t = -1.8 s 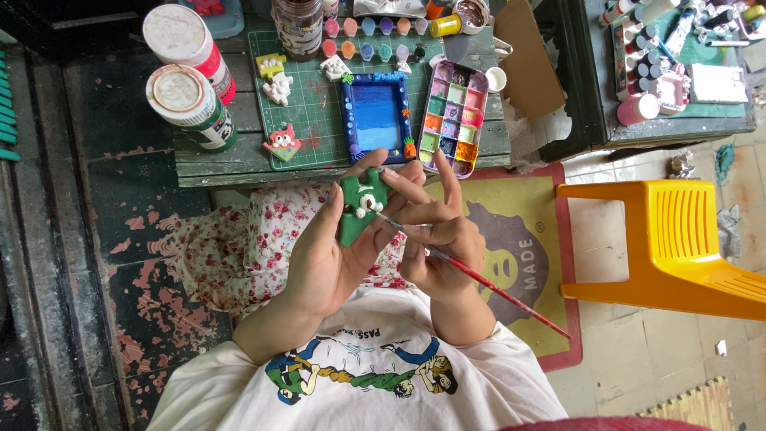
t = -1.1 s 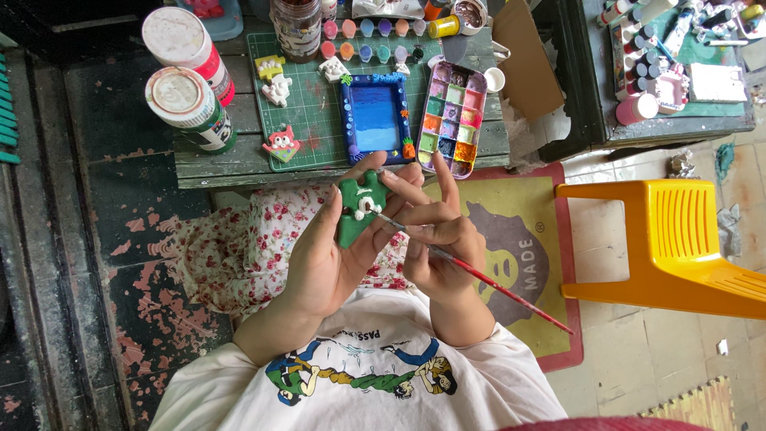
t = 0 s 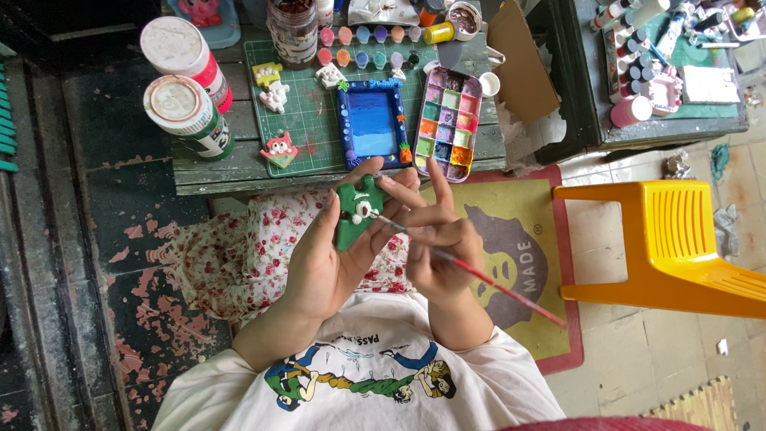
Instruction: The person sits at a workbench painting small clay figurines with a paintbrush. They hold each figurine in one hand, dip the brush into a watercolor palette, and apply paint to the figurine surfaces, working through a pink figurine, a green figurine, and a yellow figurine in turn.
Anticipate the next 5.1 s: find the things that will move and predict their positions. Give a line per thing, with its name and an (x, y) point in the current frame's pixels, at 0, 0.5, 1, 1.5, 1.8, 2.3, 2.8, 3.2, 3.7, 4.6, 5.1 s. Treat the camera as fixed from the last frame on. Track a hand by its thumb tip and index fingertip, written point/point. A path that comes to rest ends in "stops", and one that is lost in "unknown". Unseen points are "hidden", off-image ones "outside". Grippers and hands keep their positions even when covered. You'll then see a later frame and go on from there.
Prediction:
green star-shaped clay figurine: (358, 210) (368, 158) (379, 149) (379, 149) (382, 157) (380, 198) (373, 207) (374, 206) (377, 207) (380, 213) (381, 216)
red-handled paintbrush: (469, 269) (536, 126) (499, 96) (508, 96) (530, 174) (472, 266) (468, 273) (470, 275) (472, 274) (479, 275) (503, 254)
left hand: (327, 192)/(375, 162) (350, 141)/(381, 125) (364, 132)/(392, 120) (363, 132)/(392, 120) (362, 139)/(398, 123) (351, 182)/(398, 155) (344, 193)/(393, 162) (346, 194)/(392, 162) (349, 195)/(394, 164) (355, 210)/(398, 171) (354, 209)/(401, 174)
right hand: (419, 232)/(430, 231) (510, 99)/(509, 96) (475, 83)/(480, 78) (484, 82)/(488, 79) (503, 159)/(505, 159) (436, 243)/(451, 238) (435, 251)/(449, 246) (433, 250)/(448, 246) (435, 250)/(450, 244) (443, 249)/(456, 244) (463, 234)/(470, 234)

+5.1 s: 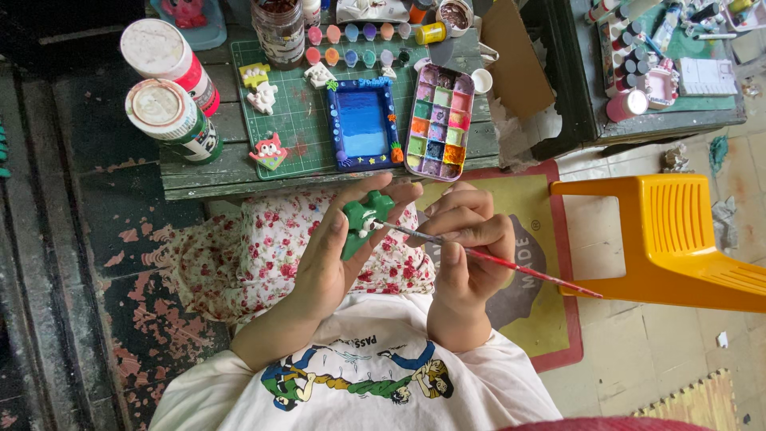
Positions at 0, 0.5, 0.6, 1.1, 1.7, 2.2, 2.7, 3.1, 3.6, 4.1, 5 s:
red-handled paintbrush: (488, 257) (484, 269) (488, 268) (489, 270) (490, 269) (495, 271) (489, 269) stops
right hand: (448, 238)/(456, 237) (432, 240)/(446, 237) (435, 239)/(449, 235) (436, 244)/(452, 237) (440, 240)/(454, 236) (446, 240)/(461, 238) (442, 241)/(455, 236) (438, 247)/(455, 242) stops

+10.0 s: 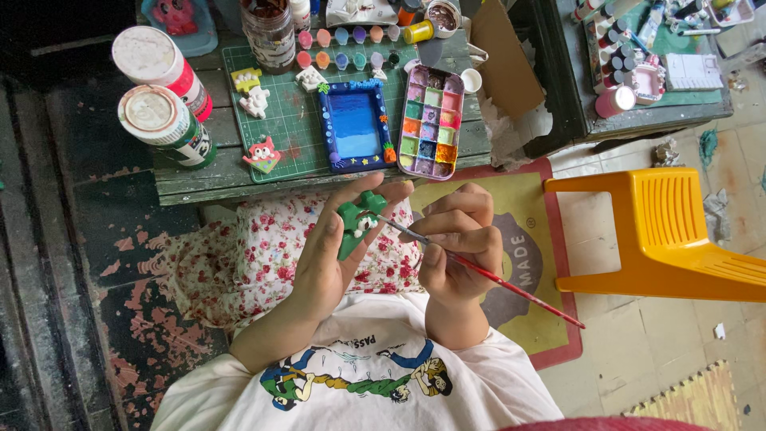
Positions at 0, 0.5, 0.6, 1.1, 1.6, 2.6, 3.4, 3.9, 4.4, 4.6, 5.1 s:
red-handled paintbrush: (480, 271) (477, 278) (475, 279) (471, 279) (465, 274) (464, 278) (467, 273) (472, 271) (467, 275) (459, 284) (455, 284)
left hand: (332, 214)/(379, 176) (331, 215)/(378, 176) (332, 216)/(377, 176) (332, 218)/(374, 176) (338, 225)/(370, 180) (340, 229)/(374, 182) (325, 204)/(371, 169) (324, 203)/(371, 167) (318, 197)/(370, 169) stops
right hand: (427, 232)/(449, 234) (422, 244)/(446, 240) (418, 245)/(441, 240) (416, 241)/(438, 241) (415, 244)/(434, 241) (413, 246)/(429, 242) (416, 242)/(429, 236) (426, 240)/(442, 237) (417, 245)/(436, 244) (409, 250)/(430, 248) (405, 246)/(425, 249)

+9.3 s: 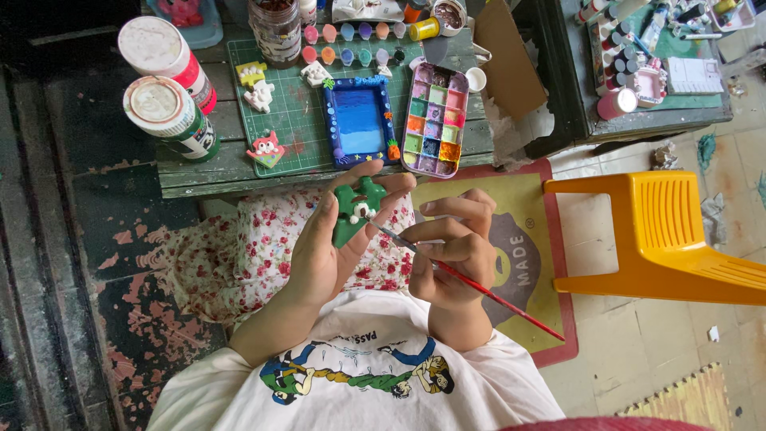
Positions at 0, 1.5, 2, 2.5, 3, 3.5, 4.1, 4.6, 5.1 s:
green star-shaped clay figurine: (357, 208) (351, 207) (350, 208) (351, 209) (349, 209) (351, 210) (350, 209) (343, 182) (337, 161)
red-handled paintbrush: (466, 280) (476, 281) (448, 293) (448, 292) (451, 290) (448, 289) (449, 292) (487, 234) (414, 199)
left hand: (326, 196)/(376, 165) (320, 191)/(371, 161) (320, 197)/(366, 162) (323, 201)/(367, 163) (321, 202)/(365, 164) (321, 202)/(365, 164) (321, 202)/(365, 164) (317, 162)/(363, 142) (314, 143)/(350, 121)
right hand: (417, 242)/(435, 245) (438, 258)/(457, 256) (412, 252)/(426, 260) (409, 251)/(424, 257) (410, 251)/(426, 256) (411, 251)/(426, 256) (411, 255)/(426, 259) (466, 217)/(478, 217) (368, 193)/(403, 179)

